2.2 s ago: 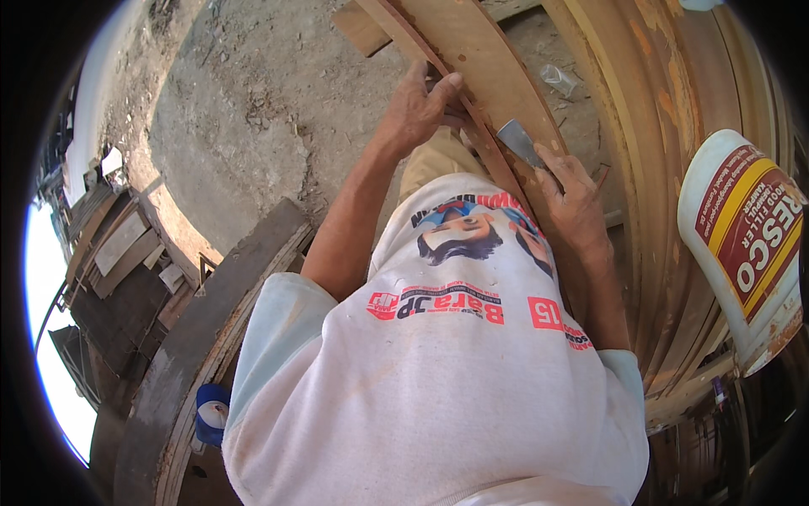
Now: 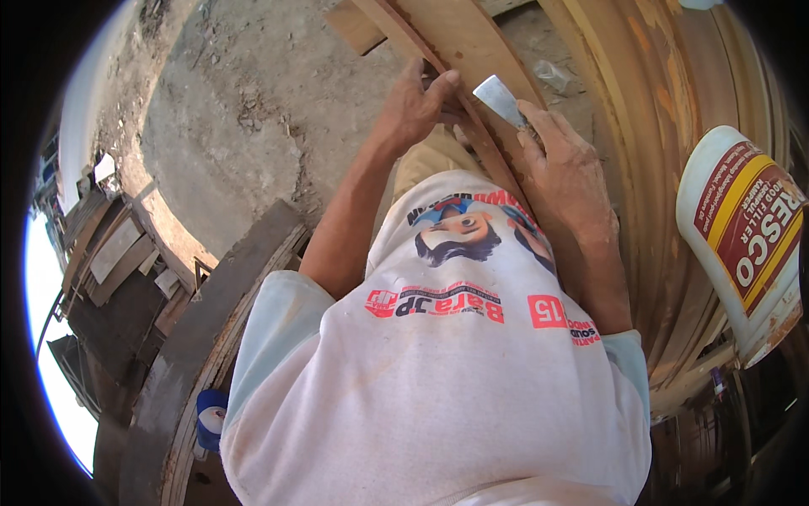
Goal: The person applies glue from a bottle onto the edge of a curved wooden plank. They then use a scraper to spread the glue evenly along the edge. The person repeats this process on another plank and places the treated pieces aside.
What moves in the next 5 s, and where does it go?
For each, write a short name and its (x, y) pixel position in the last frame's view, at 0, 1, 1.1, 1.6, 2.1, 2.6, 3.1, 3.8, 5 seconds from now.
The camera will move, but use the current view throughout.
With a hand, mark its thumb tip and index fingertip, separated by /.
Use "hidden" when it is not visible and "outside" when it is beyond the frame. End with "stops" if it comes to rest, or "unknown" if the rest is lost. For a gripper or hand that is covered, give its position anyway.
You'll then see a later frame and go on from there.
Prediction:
metal scraper with wooden handle: (520, 119) (525, 94) (527, 89) (522, 90) (521, 91) (515, 100) stops
right hand: (532, 131)/(526, 105) (554, 104)/(530, 82) (552, 102)/(529, 81) (549, 100)/(525, 80) (549, 98)/(523, 79) (541, 105)/(517, 88) (538, 102)/(519, 83) (531, 96)/(512, 82) (534, 98)/(513, 83)

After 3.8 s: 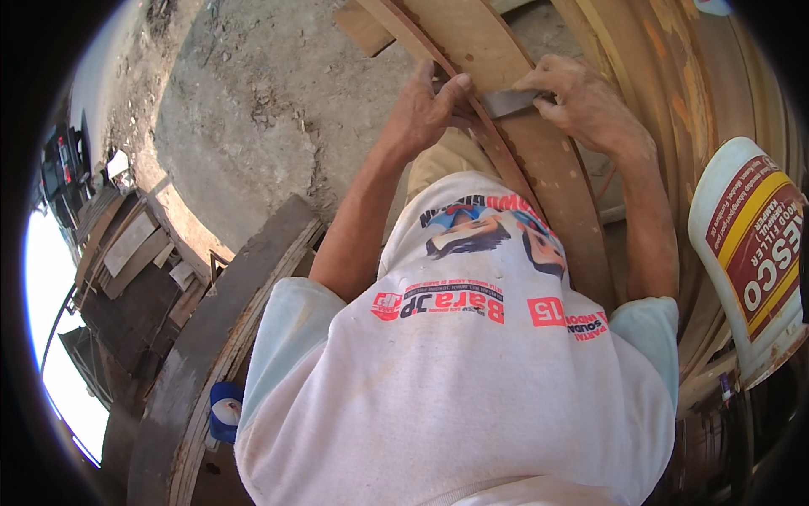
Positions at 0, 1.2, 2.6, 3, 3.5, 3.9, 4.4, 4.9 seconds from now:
metal scraper with wooden handle: (523, 97) (525, 99) (556, 127) (556, 155) (549, 148) stops
small white glue bottle with nozzle: hidden hidden hidden hidden hidden (643, 77) (560, 157) (538, 165)
right hand: (544, 98)/(525, 84) (547, 101)/(525, 85) (566, 144)/(557, 115) (562, 168)/(558, 140) (630, 94)/(675, 76) unknown

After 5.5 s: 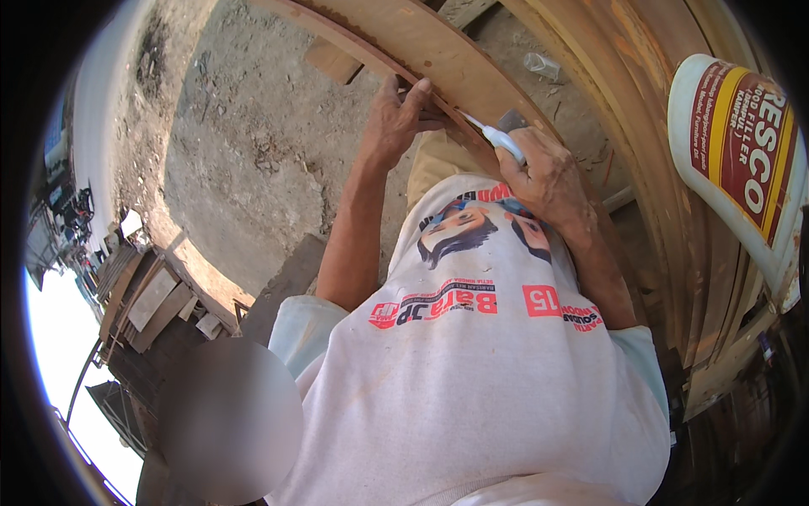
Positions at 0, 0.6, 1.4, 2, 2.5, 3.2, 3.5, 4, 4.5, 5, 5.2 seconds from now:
long thin reddish wooden strip: (458, 121) (457, 123) (457, 122) (458, 123) (457, 123) (461, 124) (462, 121) (460, 121) (465, 133) (463, 162) (450, 168)
small white glue bottle with nozzle: (503, 143) (509, 147) (513, 151) (514, 153) (546, 111) hidden hidden hidden hidden hidden hidden
left hand: (428, 78)/(426, 79) (427, 80)/(425, 79) (427, 78)/(425, 79) (428, 78)/(426, 78) (426, 77)/(424, 79) (428, 78)/(425, 80) (429, 76)/(425, 77) (428, 77)/(421, 77) (422, 76)/(414, 75) (438, 133)/(436, 134) (417, 140)/(417, 140)
right hand: (503, 152)/(516, 148) (509, 155)/(520, 152) (514, 159)/(525, 157) (516, 158)/(527, 157) (547, 117)/(556, 90) outside unknown

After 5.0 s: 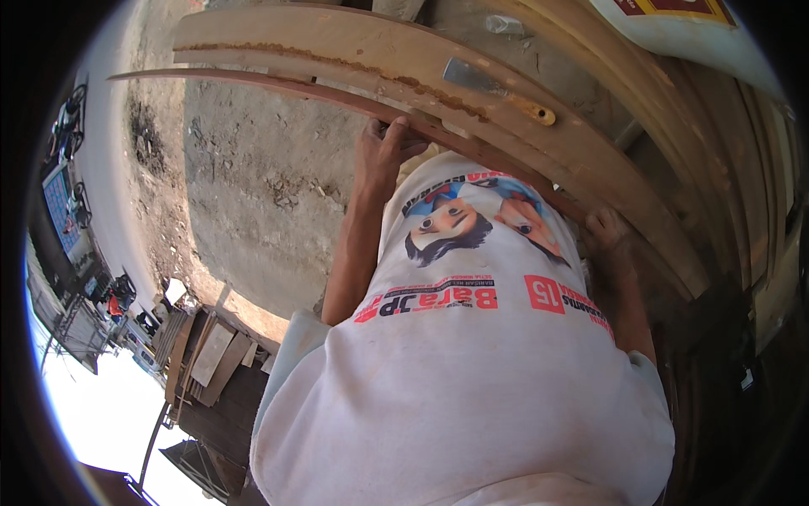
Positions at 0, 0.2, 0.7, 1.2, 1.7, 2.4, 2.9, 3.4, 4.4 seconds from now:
metal scraper with wooden handle: (503, 92) (503, 92) (503, 92) (503, 92) (503, 92) (523, 63) (519, 144) (520, 141) (545, 146)
long thin reddish wooden strip: (440, 135) (430, 146) (388, 180) (396, 187) (424, 199) (442, 190) (448, 198) (455, 193) (461, 191)
left hand: (402, 116)/(404, 118) (386, 130)/(389, 130) (330, 163)/(337, 161) (348, 179)/(353, 176) (406, 193)/(412, 176) (415, 187)/(422, 181) (422, 193)/(429, 187) (433, 189)/(437, 179) (444, 189)/(444, 183)
right hand: (587, 224)/(592, 222) (575, 226)/(581, 217) (518, 243)/(527, 227) (507, 245)/(509, 233) (471, 237)/(485, 230) (531, 82)/(537, 62) (548, 168)/(536, 144) (547, 155)/(528, 135) (547, 134)/(548, 132)

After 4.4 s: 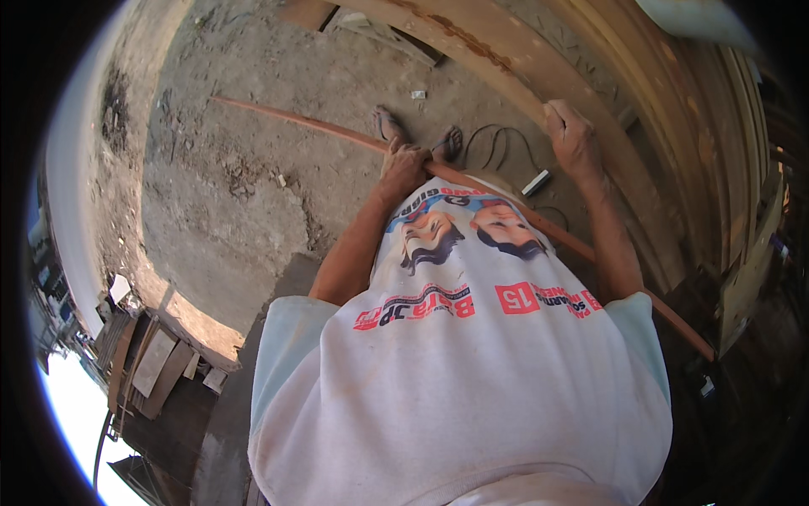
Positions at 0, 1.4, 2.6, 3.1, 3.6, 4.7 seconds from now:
metal scraper with wooden handle: (554, 114) (524, 101) (527, 113) (526, 111) (511, 91) (527, 117)
right hand: (551, 109)/(549, 110) (542, 128)/(531, 105) (541, 134)/(533, 114) (540, 134)/(531, 113) (526, 120)/(519, 99) (537, 133)/(534, 115)

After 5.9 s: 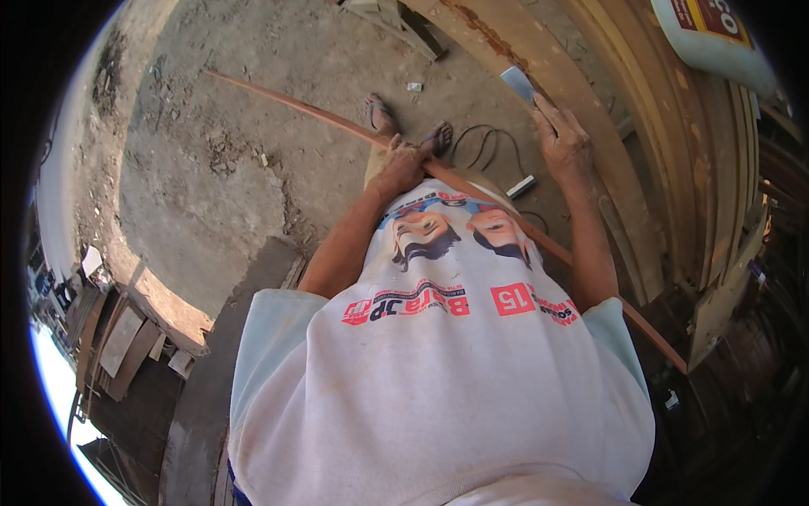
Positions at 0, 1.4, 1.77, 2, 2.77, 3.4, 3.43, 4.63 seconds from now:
metal scraper with wooden handle: (528, 95) (533, 97) (545, 102) (551, 112) (551, 112) (532, 110) stops
right hand: (540, 117)/(539, 98) (545, 114)/(547, 103) (553, 114)/(555, 102) (555, 119)/(556, 108) (554, 114)/(556, 104) (544, 136)/(538, 112) (543, 134)/(535, 110) (546, 131)/(542, 109)

